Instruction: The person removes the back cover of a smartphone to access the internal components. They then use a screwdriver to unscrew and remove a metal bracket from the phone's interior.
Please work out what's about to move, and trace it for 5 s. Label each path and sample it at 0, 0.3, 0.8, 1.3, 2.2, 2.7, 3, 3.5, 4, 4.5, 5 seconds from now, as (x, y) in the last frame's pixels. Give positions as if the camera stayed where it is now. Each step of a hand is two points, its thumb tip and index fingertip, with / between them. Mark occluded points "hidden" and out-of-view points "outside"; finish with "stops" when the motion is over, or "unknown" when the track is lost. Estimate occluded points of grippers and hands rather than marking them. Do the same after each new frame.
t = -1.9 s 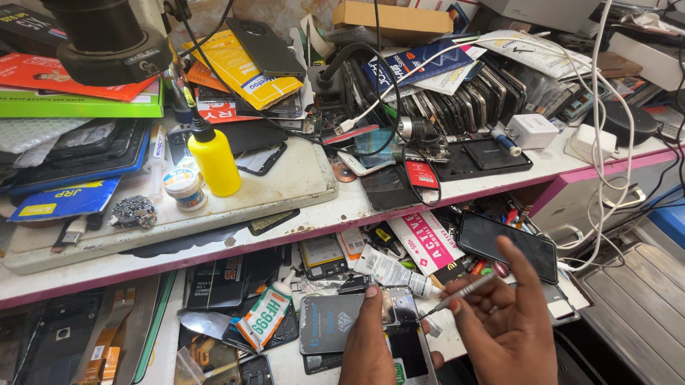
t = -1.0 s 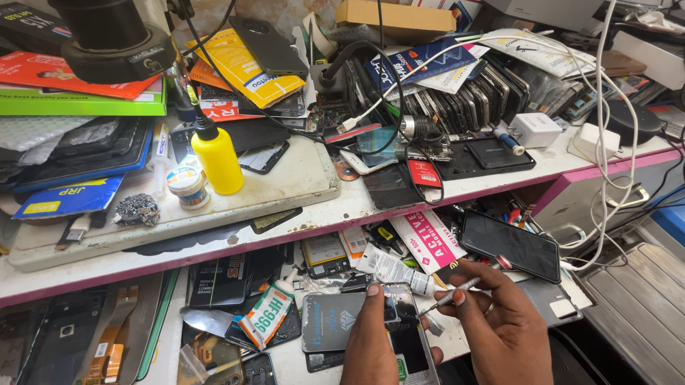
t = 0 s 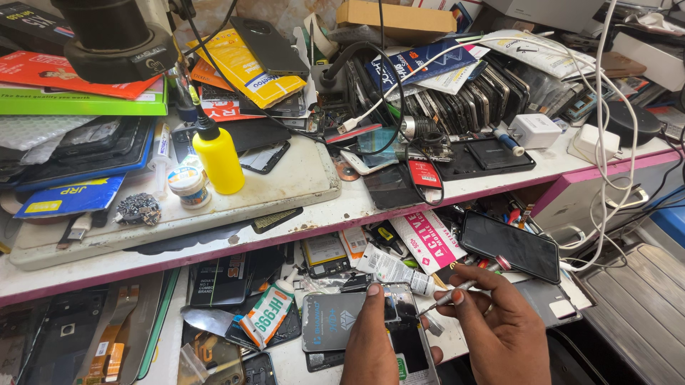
opened smartphone: (405, 338) (405, 338) (413, 337) (414, 338) (424, 338) (418, 340) (398, 333) (396, 334) (411, 337) (414, 338) (414, 346)
silver screwdriver with red cap: (462, 288) (464, 287) (455, 301) (446, 311) (446, 309) (447, 307) (445, 309) (449, 296) (481, 290) (481, 288) (470, 294)
left hand: (368, 280)/(413, 293) (368, 279)/(413, 293) (388, 278)/(417, 286) (394, 280)/(422, 294) (414, 297)/(415, 299) (397, 293)/(410, 301) (366, 277)/(387, 288) (365, 277)/(391, 291) (367, 277)/(407, 291) (368, 275)/(418, 290) (382, 287)/(417, 302)
right hand: (459, 294)/(460, 270) (461, 296)/(462, 272) (455, 320)/(457, 255) (431, 326)/(445, 251) (428, 319)/(451, 255) (435, 320)/(458, 256) (439, 317)/(464, 254) (443, 303)/(457, 256) (498, 289)/(530, 263) (497, 290)/(515, 263) (464, 305)/(477, 272)

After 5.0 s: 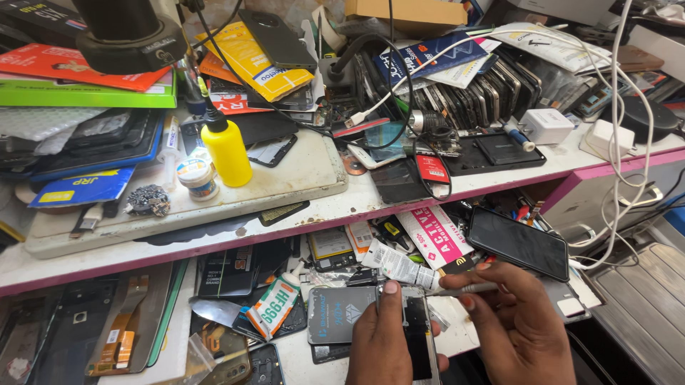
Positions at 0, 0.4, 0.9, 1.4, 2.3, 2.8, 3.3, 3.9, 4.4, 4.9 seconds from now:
opened smartphone: (416, 340) (419, 341) (419, 342) (421, 341) (423, 342) (424, 341) (432, 339) (452, 337) (453, 340) (412, 325)
silver screwdriver with red cap: (474, 289) (478, 284) (479, 281) (479, 280) (499, 281) (459, 292) (460, 297) (455, 286) (452, 288) (451, 281)
left hand: (385, 281)/(420, 297) (385, 282)/(425, 300) (387, 284)/(425, 301) (389, 283)/(426, 301) (391, 282)/(421, 302) (399, 284)/(429, 305) (417, 291)/(434, 306) (448, 312)/(449, 307) (448, 314)/(435, 302) (390, 279)/(405, 288)
right hand: (468, 300)/(481, 267) (473, 295)/(496, 257) (469, 291)/(499, 243) (469, 289)/(502, 241) (493, 289)/(552, 238) (437, 307)/(438, 294) (439, 308)/(445, 302) (454, 312)/(455, 318) (452, 309)/(453, 317) (441, 312)/(452, 305)

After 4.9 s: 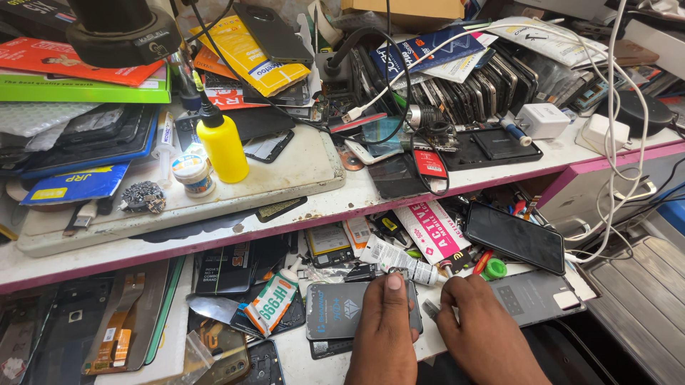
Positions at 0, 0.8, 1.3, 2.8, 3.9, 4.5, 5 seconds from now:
opened smartphone: (412, 321) (428, 338) (429, 340) (429, 342) (425, 341) (414, 335) (417, 336)
silver screwdriver with red cap: (451, 277) (497, 273) (492, 277) (485, 278) (485, 276) (478, 274) (479, 272)
left hand: (390, 275)/(405, 283) (386, 271)/(433, 286) (384, 278)/(428, 299) (384, 274)/(436, 301) (383, 273)/(421, 292) (374, 262)/(404, 289) (377, 265)/(400, 287)
right hand: (440, 308)/(452, 301) (485, 283)/(575, 243) (471, 288)/(534, 245) (479, 286)/(506, 241) (480, 287)/(532, 233) (449, 294)/(485, 233) (445, 296)/(498, 232)

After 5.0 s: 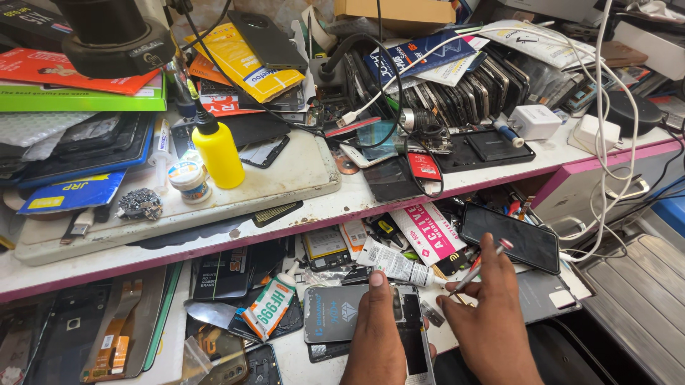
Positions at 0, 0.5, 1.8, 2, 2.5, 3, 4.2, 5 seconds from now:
opened smartphone: (412, 337) (423, 343) (439, 326) (437, 327) (433, 327) (426, 325) (437, 336) (433, 341)
silver screwdriver with red cap: (473, 272) (443, 282) hidden hidden hidden hidden (513, 289) (479, 297)
left hand: (372, 268)/(395, 288) (385, 278)/(431, 305) (421, 307)/(433, 295) (426, 306)/(436, 301) (420, 307)/(434, 302) (407, 296)/(432, 298) (398, 289)/(441, 290) (396, 279)/(448, 302)
right hand: (440, 296)/(491, 232) (425, 313)/(421, 293) (446, 305)/(449, 300) (447, 303)/(448, 296) (448, 307)/(448, 301) (458, 290)/(454, 292) (492, 288)/(567, 248) (464, 307)/(501, 269)

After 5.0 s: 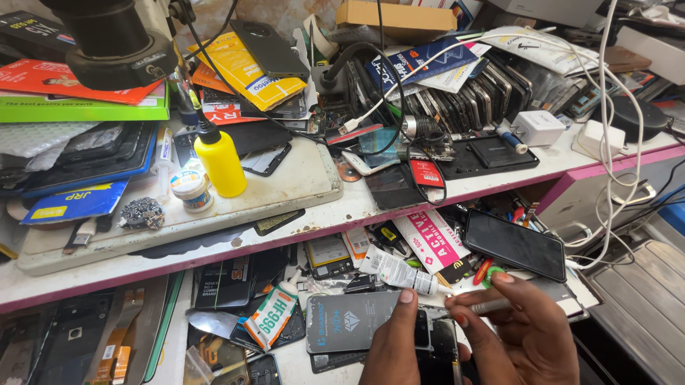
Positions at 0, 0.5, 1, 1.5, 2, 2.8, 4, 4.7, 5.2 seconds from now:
opened smartphone: (437, 351) (432, 347) (430, 343) (426, 347) (424, 350) (423, 342) stops
silver screwdriver with red cap: (484, 307) (482, 292) (485, 297) (482, 292) (480, 295) (482, 297) (478, 289) stops
left hand: (399, 288)/(452, 311) (395, 285)/(445, 308) (389, 288)/(437, 304) (388, 284)/(437, 307) (387, 286)/(434, 306) (386, 287)/(432, 310) (379, 284)/(430, 308) stops
right hand: (468, 317)/(506, 278) (476, 304)/(509, 257) (483, 304)/(515, 259) (480, 303)/(518, 254) (471, 306)/(514, 258) (477, 306)/(517, 260) (473, 299)/(478, 269) (472, 298)/(475, 272) (474, 298)/(476, 275)

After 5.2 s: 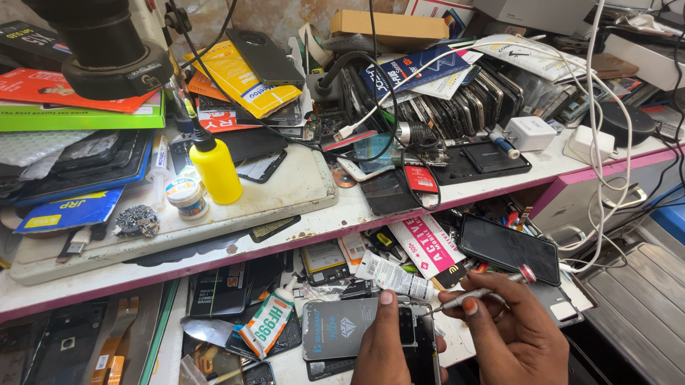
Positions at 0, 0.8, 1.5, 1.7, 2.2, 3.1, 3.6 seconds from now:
opened smartphone: (418, 349) (417, 349) (423, 352) (427, 356) (425, 355) (397, 342) (398, 338)
silver screwdriver with red cap: (475, 293) (451, 315) (440, 322) (443, 320) (440, 319) (445, 309) (500, 283)
left hand: (378, 289)/(425, 315) (393, 296)/(407, 308) (406, 301)/(422, 306) (414, 303)/(423, 305) (402, 308)/(422, 320) (369, 286)/(388, 300) (370, 282)/(386, 294)
right hand: (472, 302)/(474, 279) (423, 330)/(444, 263) (428, 332)/(447, 262) (425, 322)/(454, 257) (426, 323)/(451, 261) (438, 318)/(448, 275) (484, 290)/(488, 275)

